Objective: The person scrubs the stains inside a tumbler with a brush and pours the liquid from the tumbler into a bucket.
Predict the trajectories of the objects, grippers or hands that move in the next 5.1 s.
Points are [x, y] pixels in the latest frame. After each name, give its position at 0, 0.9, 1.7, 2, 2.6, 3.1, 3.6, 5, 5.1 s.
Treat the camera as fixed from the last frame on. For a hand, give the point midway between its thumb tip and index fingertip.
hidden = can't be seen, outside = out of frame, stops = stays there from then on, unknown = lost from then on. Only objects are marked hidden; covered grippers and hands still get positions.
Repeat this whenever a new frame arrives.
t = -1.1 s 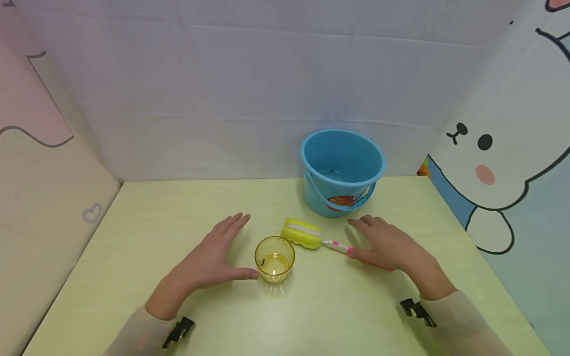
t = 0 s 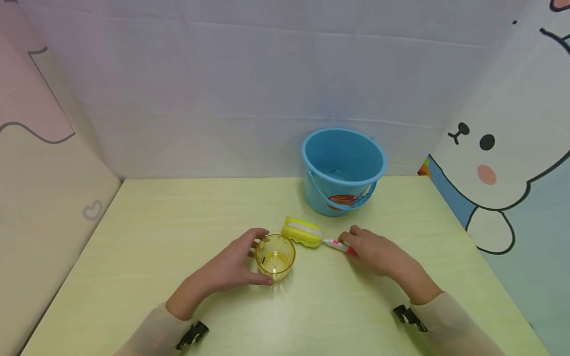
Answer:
yellow sponge brush with pink handle: [332, 243] [334, 239] [342, 220] [342, 218] [331, 218] [316, 219] [304, 220] stops
left hand: [270, 257] [272, 260] [272, 259] [274, 258] [277, 257] [279, 255] stops
right hand: [342, 251] [347, 245] [360, 227] [360, 219] [349, 215] [330, 215] [311, 215] [307, 217] [307, 219]

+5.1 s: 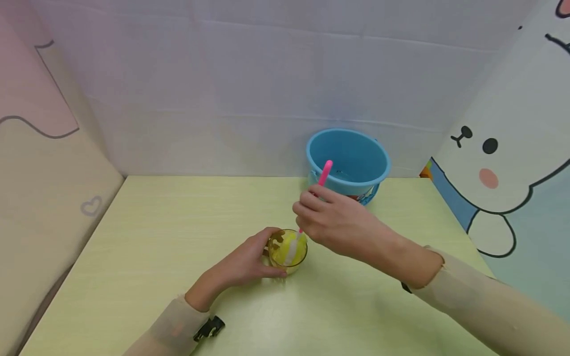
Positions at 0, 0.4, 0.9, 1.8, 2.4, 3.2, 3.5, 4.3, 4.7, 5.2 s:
yellow sponge brush with pink handle: [305, 222] [302, 221] [303, 219] [305, 221] [307, 218] [310, 220] [307, 221] [310, 215] [316, 214] [321, 216]
right hand: [311, 220] [306, 219] [310, 217] [312, 223] [313, 217] [316, 226] [313, 224] [318, 216] [324, 215] [326, 221]

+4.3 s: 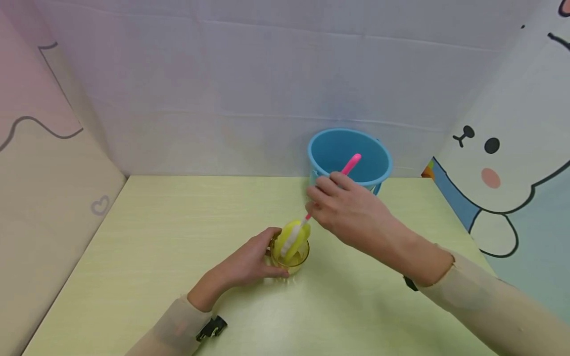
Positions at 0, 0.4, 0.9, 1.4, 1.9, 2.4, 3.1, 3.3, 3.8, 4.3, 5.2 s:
yellow sponge brush with pink handle: [313, 211] [318, 210] [323, 212] [318, 214] [312, 214] [312, 212] [319, 210] [324, 210] [332, 213] [341, 216] [342, 224]
right hand: [320, 212] [326, 211] [329, 217] [321, 219] [316, 218] [318, 214] [328, 209] [332, 209] [345, 209] [357, 212] [357, 224]

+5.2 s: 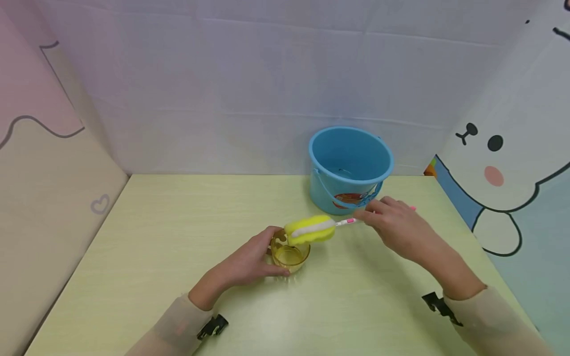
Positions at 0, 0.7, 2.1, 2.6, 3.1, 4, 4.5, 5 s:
yellow sponge brush with pink handle: [343, 222] [353, 220] [361, 234] stops
right hand: [358, 223] [369, 223] [377, 239] [377, 239] [376, 242] [374, 238] [382, 212] [391, 181]

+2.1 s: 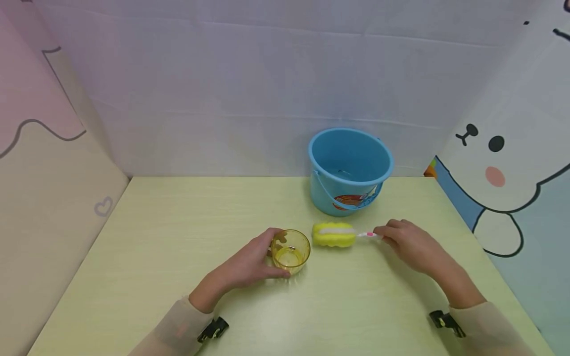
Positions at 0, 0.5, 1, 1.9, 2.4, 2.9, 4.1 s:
right hand: [378, 240] [378, 240] [377, 243] [375, 238] [383, 213] [392, 182] [393, 142]

